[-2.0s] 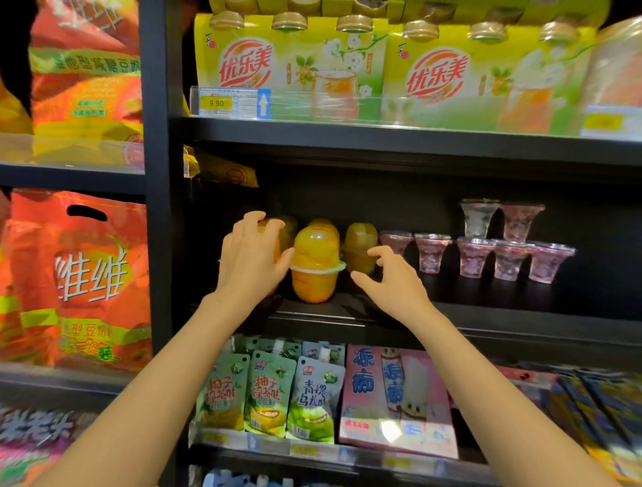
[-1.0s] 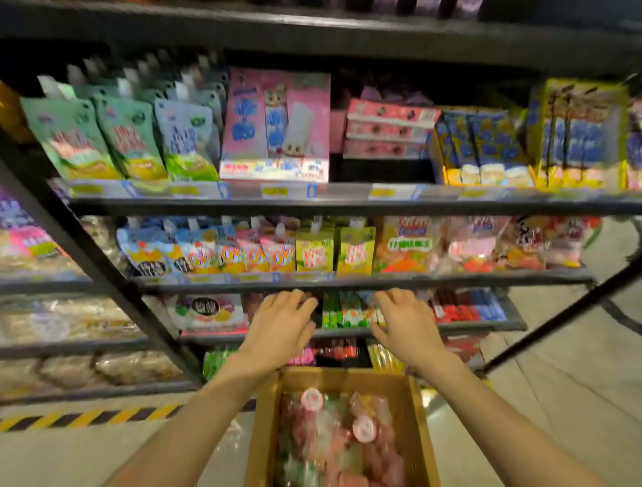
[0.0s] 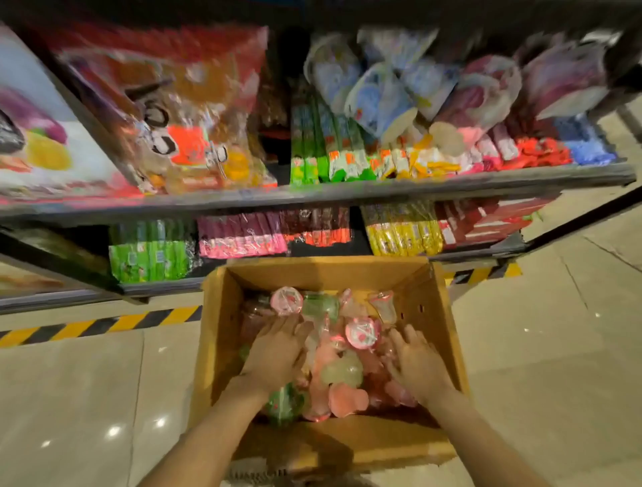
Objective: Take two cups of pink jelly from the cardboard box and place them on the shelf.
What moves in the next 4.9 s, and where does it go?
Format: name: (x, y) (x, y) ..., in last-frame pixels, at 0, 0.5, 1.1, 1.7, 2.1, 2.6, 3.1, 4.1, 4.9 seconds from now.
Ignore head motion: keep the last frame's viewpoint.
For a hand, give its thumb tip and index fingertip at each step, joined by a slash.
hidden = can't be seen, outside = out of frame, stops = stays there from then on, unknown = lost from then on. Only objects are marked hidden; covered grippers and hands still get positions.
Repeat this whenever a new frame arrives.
clear jelly cup with red-rimmed lid: hidden hidden hidden (318, 318) (319, 270) hidden hidden hidden hidden
pink jelly cup with pink-rimmed lid: (361, 333) (361, 333) (357, 323) (358, 315) (399, 262) hidden hidden hidden hidden
left hand: (307, 351)/(314, 324) (323, 348)/(330, 320) (315, 358)/(326, 329) (328, 336)/(316, 306) (342, 292)/(308, 248) unknown
right hand: (382, 348)/(384, 326) (358, 345)/(361, 323) (348, 332)/(360, 311) (350, 325)/(362, 302) (376, 277)/(405, 242) unknown

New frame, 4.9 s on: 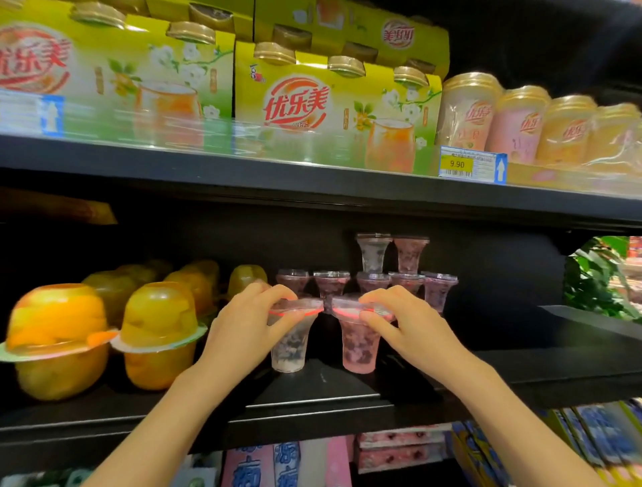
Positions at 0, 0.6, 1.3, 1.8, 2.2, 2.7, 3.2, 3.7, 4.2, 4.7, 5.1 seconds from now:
clear jelly cup with red-rimmed lid: (292, 334) (298, 308) (299, 303) (302, 302) (302, 302) (302, 302) hidden hidden hidden hidden hidden
pink jelly cup with pink-rimmed lid: (359, 334) (345, 309) (339, 302) (343, 301) (343, 301) (343, 301) hidden hidden hidden hidden hidden
left hand: (305, 307)/(298, 291) (309, 285)/(301, 283) (310, 281)/(303, 279) (307, 312)/(301, 276) (391, 358)/(377, 329) outside outside outside outside outside outside
right hand: (359, 312)/(355, 299) (346, 289)/(344, 284) (341, 284)/(338, 281) (357, 298)/(352, 272) (434, 350)/(422, 322) outside outside outside outside outside outside

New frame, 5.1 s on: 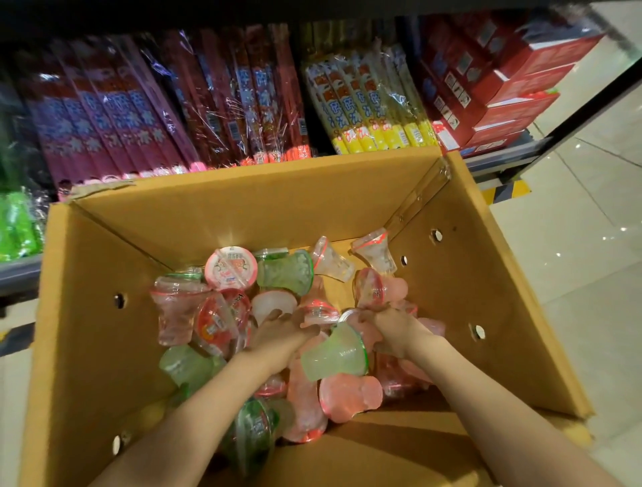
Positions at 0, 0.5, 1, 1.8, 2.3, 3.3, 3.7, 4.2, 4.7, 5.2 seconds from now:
pink jelly cup with red lid: hidden (317, 328) (298, 296) (315, 317) (323, 315) (297, 323) (287, 302) (313, 212) hidden hidden
pink jelly cup with red lid: hidden (383, 291) (365, 277) (363, 324) (361, 327) (350, 307) (371, 291) (451, 221) hidden hidden
left hand: (292, 341)/(320, 321) (296, 338)/(312, 312) (270, 321)/(269, 296) (307, 334)/(324, 297) (336, 328)/(330, 294) (310, 341)/(305, 304) (306, 323)/(294, 292) (356, 231)/(319, 181) unknown
right hand: (376, 339)/(357, 312) (395, 298)/(386, 264) (379, 290)/(371, 261) (388, 326)/(350, 292) (371, 341)/(339, 319) (352, 327)/(356, 290) (353, 295)/(372, 263) (453, 202)/(489, 167) unknown

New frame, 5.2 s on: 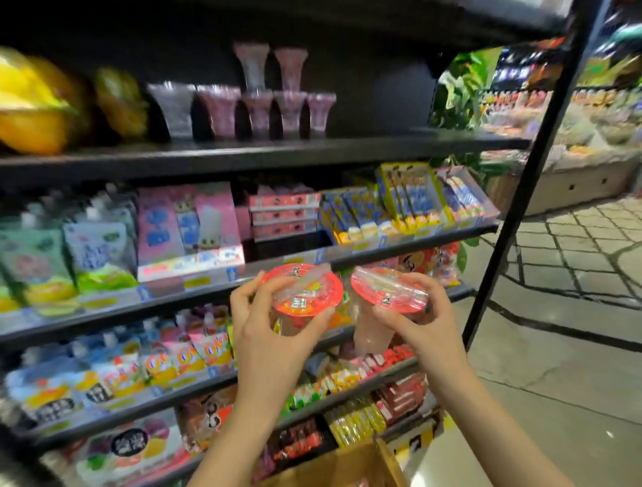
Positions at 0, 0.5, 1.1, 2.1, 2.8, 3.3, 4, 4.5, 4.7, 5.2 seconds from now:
pink jelly cup with red lid: (302, 297) (323, 174) (305, 106) (283, 125) (269, 125) (266, 121) (274, 112) (267, 112) stops
pink jelly cup with red lid: (382, 308) (431, 161) (389, 95) (335, 119) (311, 119) (303, 114) stops
left hand: (336, 314)/(311, 282) (369, 163)/(340, 126) (354, 63)/(313, 48) (301, 93)/(284, 82) (283, 95)/(265, 90) (278, 92)/(262, 85) (285, 95)/(267, 82) (293, 98)/(280, 90) (298, 107)/(286, 94) (321, 236)/(311, 221)
right hand: (378, 313)/(396, 275) (449, 155)/(452, 120) (394, 65)/(410, 49) (343, 93)/(344, 84) (314, 95)/(317, 93) (307, 92)/(309, 92) (308, 90)/(314, 81) (325, 110)/(325, 103) (334, 114)/(331, 102) (364, 223)/(355, 204)

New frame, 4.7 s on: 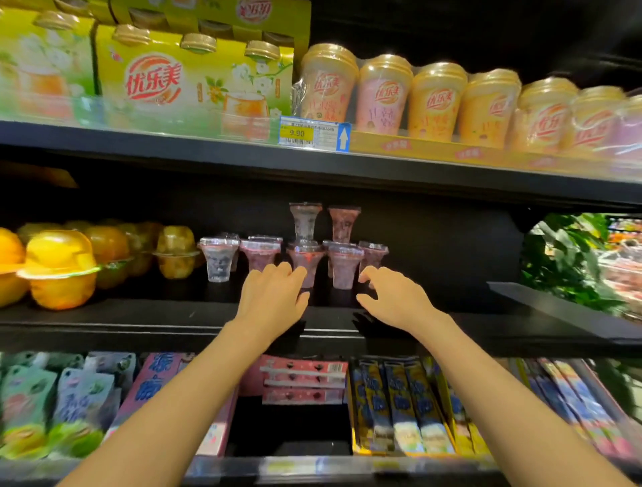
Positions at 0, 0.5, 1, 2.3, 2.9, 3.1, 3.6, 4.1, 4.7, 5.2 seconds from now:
left hand: (309, 284)/(302, 267) outside/(275, 456) outside outside outside outside outside outside outside outside
right hand: (356, 290)/(357, 274) (352, 482)/(351, 435) outside outside outside outside outside outside outside outside

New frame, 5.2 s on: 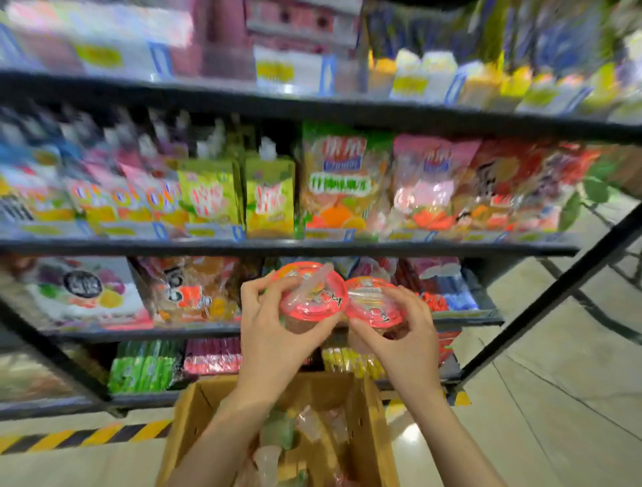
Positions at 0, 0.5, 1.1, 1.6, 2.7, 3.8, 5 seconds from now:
pink jelly cup with red lid: (309, 296) outside outside outside outside outside hidden
pink jelly cup with red lid: (372, 310) outside outside outside outside outside hidden
left hand: (336, 319)/(308, 286) outside outside outside outside outside (319, 373)/(316, 354)
right hand: (351, 324)/(377, 291) outside outside outside outside outside (371, 364)/(357, 343)

